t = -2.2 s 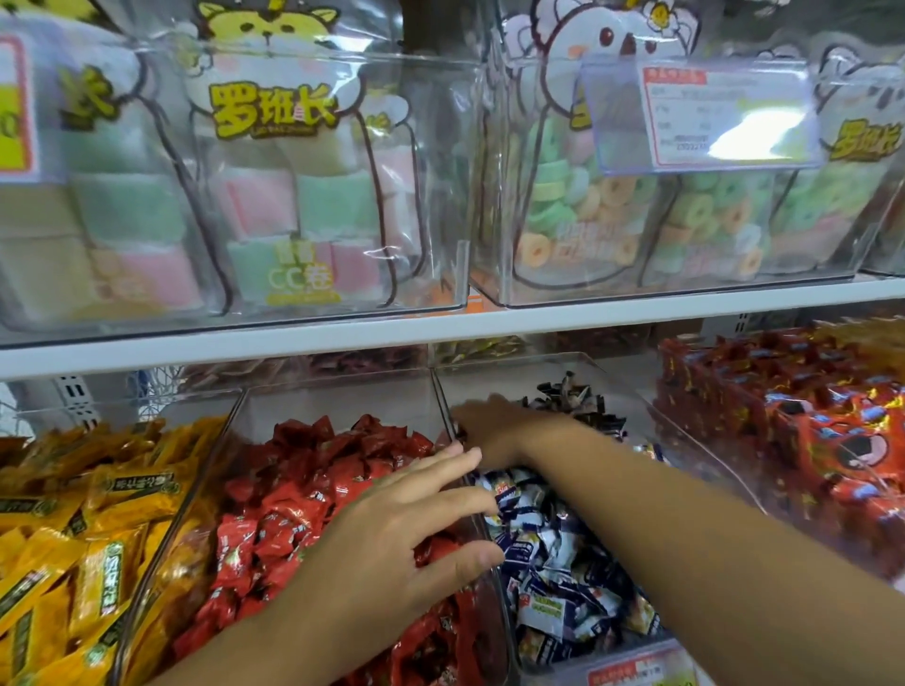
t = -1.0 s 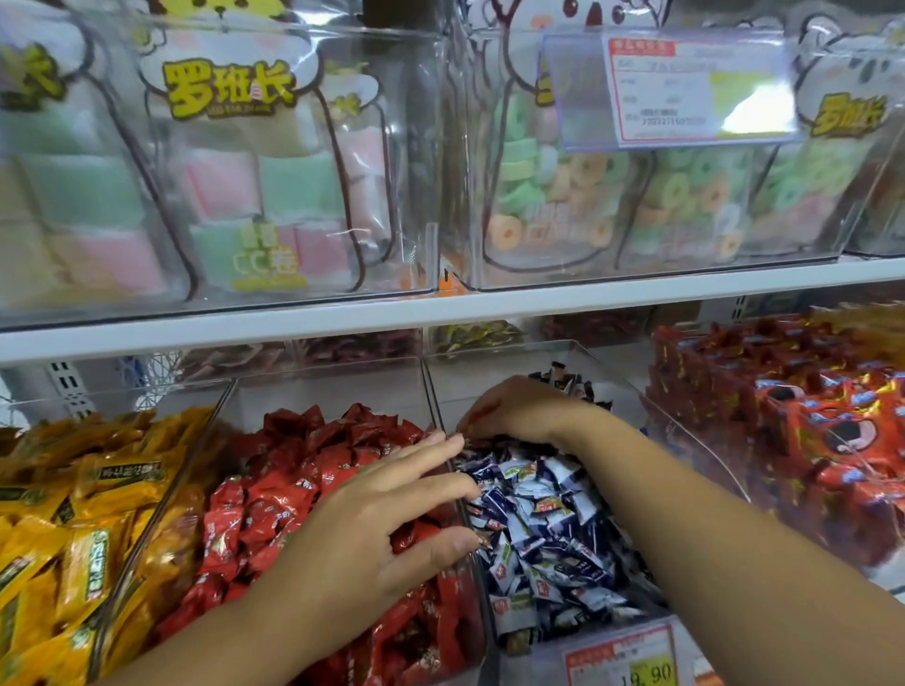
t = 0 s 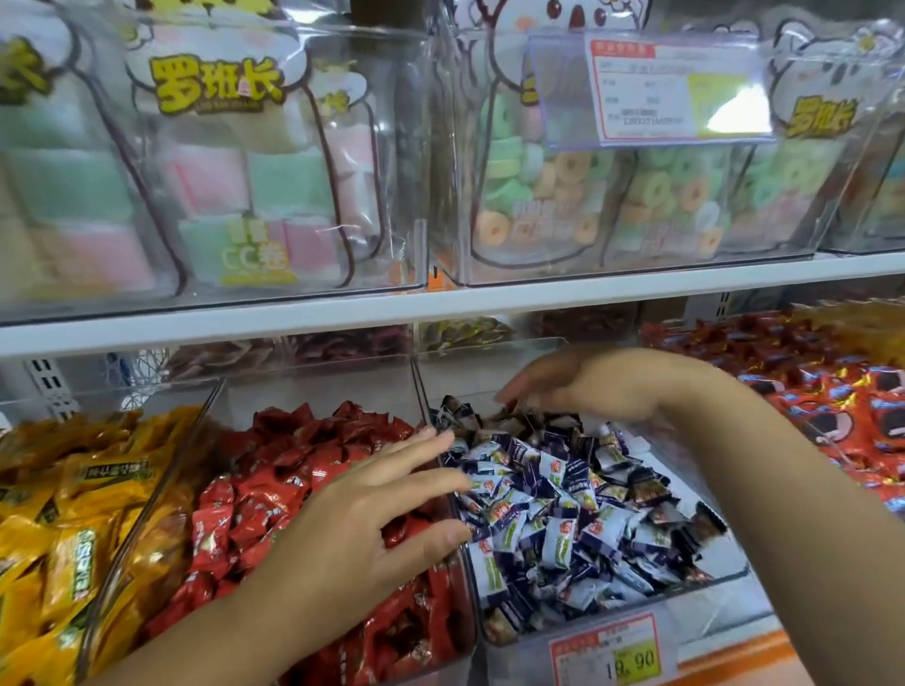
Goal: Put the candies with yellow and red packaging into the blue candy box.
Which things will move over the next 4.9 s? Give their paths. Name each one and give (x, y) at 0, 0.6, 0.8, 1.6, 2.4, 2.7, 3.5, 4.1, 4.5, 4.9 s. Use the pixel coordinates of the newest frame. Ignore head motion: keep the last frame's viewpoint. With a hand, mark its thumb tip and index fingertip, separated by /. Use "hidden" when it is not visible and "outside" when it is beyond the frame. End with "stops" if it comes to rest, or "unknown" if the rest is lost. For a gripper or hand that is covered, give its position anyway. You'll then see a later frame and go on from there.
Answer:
red wrapped candy: hidden hidden hidden hidden hidden hidden (527, 400) (534, 443) (527, 432) (498, 359)
left hand: (475, 536)/(492, 479) (479, 547)/(503, 481) (477, 543)/(502, 486) (481, 554)/(498, 472) (478, 560)/(502, 487) (474, 563)/(502, 481) (473, 551)/(488, 477) (477, 550)/(491, 481) stops
right hand: (527, 402)/(490, 402) (482, 415)/(511, 416) (481, 420)/(479, 422) (467, 439)/(476, 411) (515, 447)/(515, 417) (473, 413)/(502, 414) (499, 443)/(474, 414) (539, 438)/(522, 402) (531, 438)/(530, 422) (485, 356)/(478, 357)

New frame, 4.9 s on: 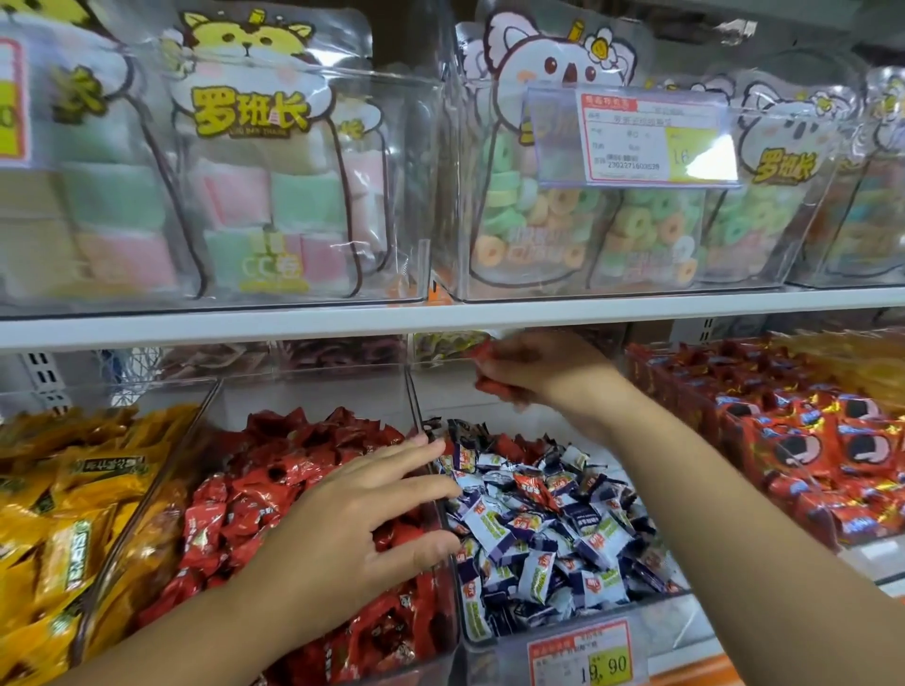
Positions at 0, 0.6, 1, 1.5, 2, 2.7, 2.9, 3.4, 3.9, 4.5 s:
red wrapped candy: (489, 371) (465, 419) (442, 398) (408, 368) hidden hidden hidden hidden hidden hidden
red wrapped candy: (534, 489) (534, 489) (534, 489) (534, 489) (502, 468) (516, 444) (517, 443) (506, 425) hidden hidden
right hand: (477, 368)/(470, 368) (462, 427)/(449, 427) (445, 438)/(437, 436) (417, 354)/(407, 351) (528, 474)/(488, 465) (526, 460)/(511, 447) (518, 459)/(506, 437) (518, 410)/(502, 394) (418, 348)/(412, 342) (472, 441)/(484, 432)

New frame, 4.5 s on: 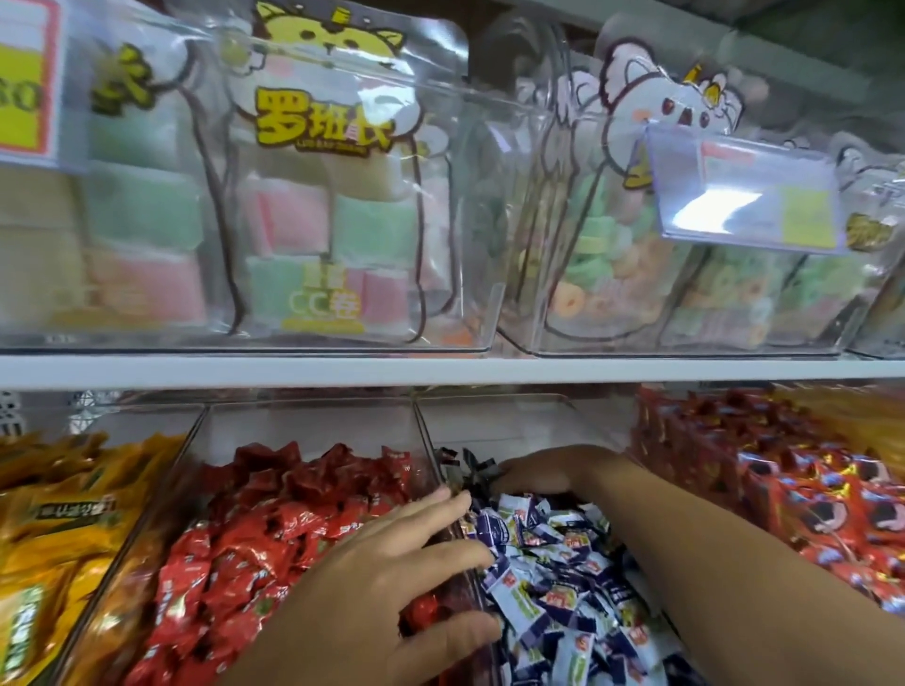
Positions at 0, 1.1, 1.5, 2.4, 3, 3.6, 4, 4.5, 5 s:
red wrapped candy: hidden (532, 526) (532, 526) (552, 449) (391, 459) hidden hidden hidden hidden
red wrapped candy: hidden (590, 571) (590, 571) (590, 571) (590, 571) (573, 557) (423, 455) hidden hidden
red wrapped candy: hidden hidden (555, 501) (581, 476) (347, 459) hidden hidden hidden hidden
left hand: (508, 639)/(527, 569) (518, 658)/(529, 566) (516, 658)/(527, 562) (511, 655)/(523, 554) (510, 640)/(519, 551) (510, 654)/(524, 569) (516, 657)/(530, 570) (509, 654)/(522, 556) (513, 648)/(524, 554)
right hand: (482, 488)/(489, 475) (561, 527)/(539, 503) (552, 463)/(523, 462) (561, 472)/(539, 448) (421, 409)/(415, 390) (566, 574)/(541, 541) (452, 408)/(439, 398) (551, 539)/(540, 518) (506, 440)/(490, 420)

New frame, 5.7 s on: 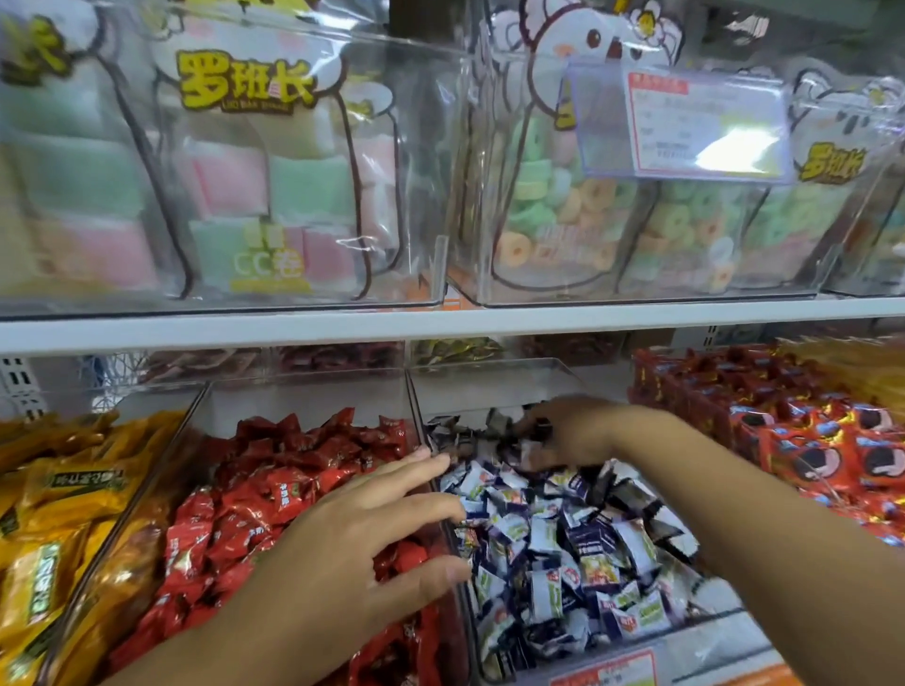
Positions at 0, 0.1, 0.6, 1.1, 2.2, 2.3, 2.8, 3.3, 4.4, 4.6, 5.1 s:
right hand: (516, 469)/(507, 440) (497, 450)/(482, 423) (529, 469)/(504, 439) (480, 500)/(458, 461) (448, 502)/(427, 460) (468, 496)/(447, 449) (505, 488)/(532, 481) (468, 471)/(464, 463) (454, 380)/(445, 383) (435, 387)/(419, 379) (464, 554)/(433, 473)

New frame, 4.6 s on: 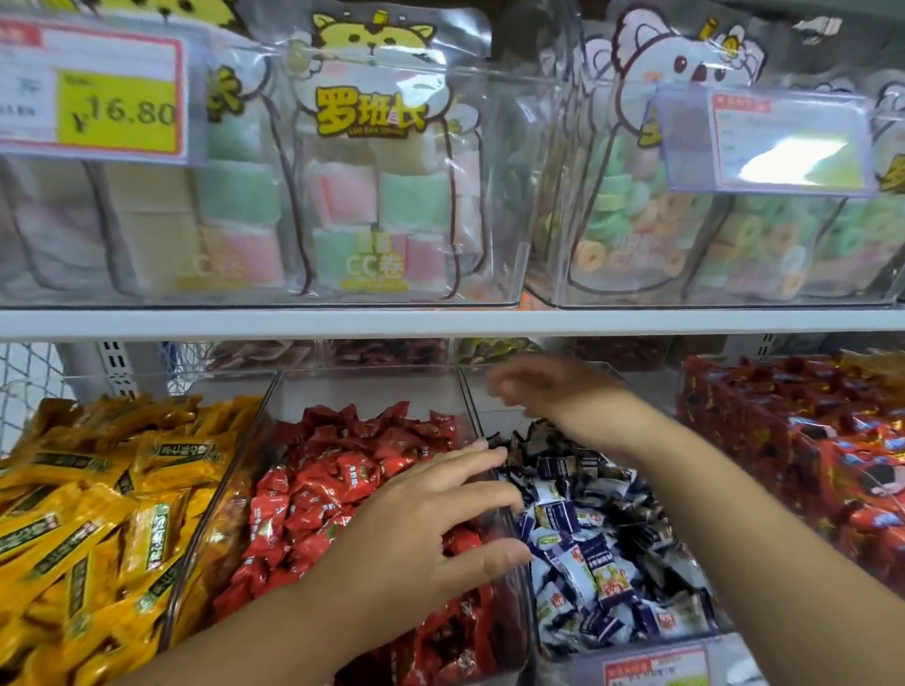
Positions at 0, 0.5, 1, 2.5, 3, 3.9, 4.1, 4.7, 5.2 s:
left hand: (539, 553)/(543, 490) (539, 563)/(543, 508) (546, 561)/(554, 498) (544, 557)/(546, 505) (536, 552)/(545, 494) (541, 559)/(547, 507) (542, 562)/(547, 508) (541, 562)/(546, 508) (546, 568)/(555, 514)
right hand: (492, 385)/(477, 376) (513, 547)/(482, 469) (584, 520)/(523, 428) (524, 496)/(526, 502) (521, 408)/(498, 366) (530, 408)/(524, 372) (620, 519)/(586, 472) (577, 576)/(542, 477) (512, 465)/(545, 463)

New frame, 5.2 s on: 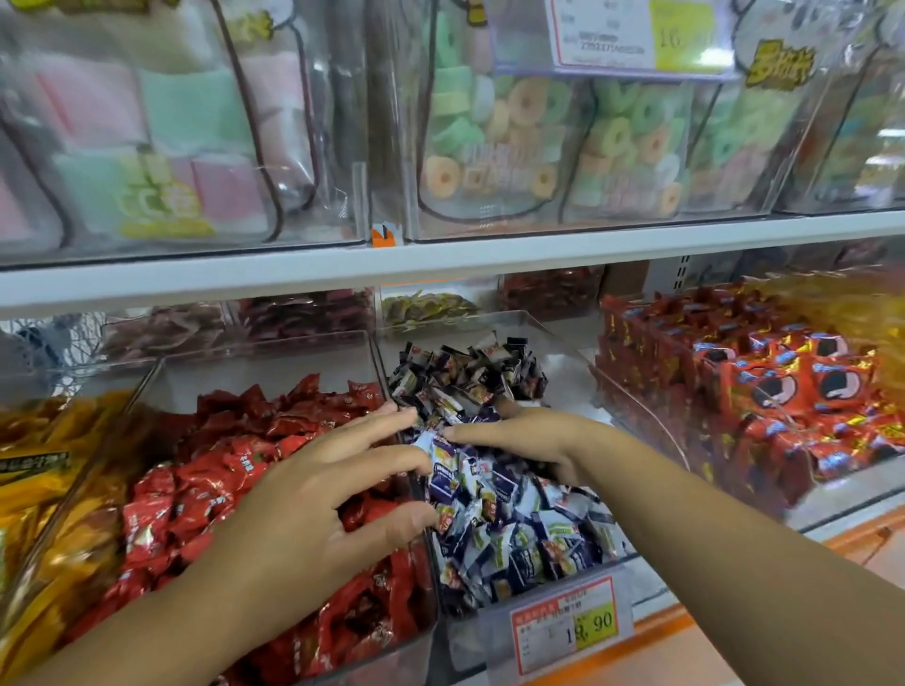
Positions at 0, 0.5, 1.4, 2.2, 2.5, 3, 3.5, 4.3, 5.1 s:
red wrapped candy: hidden hidden hidden (455, 419) (469, 422) (493, 433) (502, 448) hidden hidden
left hand: (435, 530)/(455, 470) (431, 524)/(445, 466) (433, 525)/(447, 472) (435, 524)/(448, 468) (431, 524)/(445, 468) (431, 526)/(445, 464) (429, 528)/(449, 458) (417, 636)/(453, 547) outside
right hand: (424, 425)/(471, 417) (451, 429)/(449, 440) (443, 513)/(428, 428) (440, 446)/(457, 424) (474, 447)/(467, 411) (507, 443)/(512, 436) (485, 458)/(479, 456) (474, 493)/(450, 482) outside

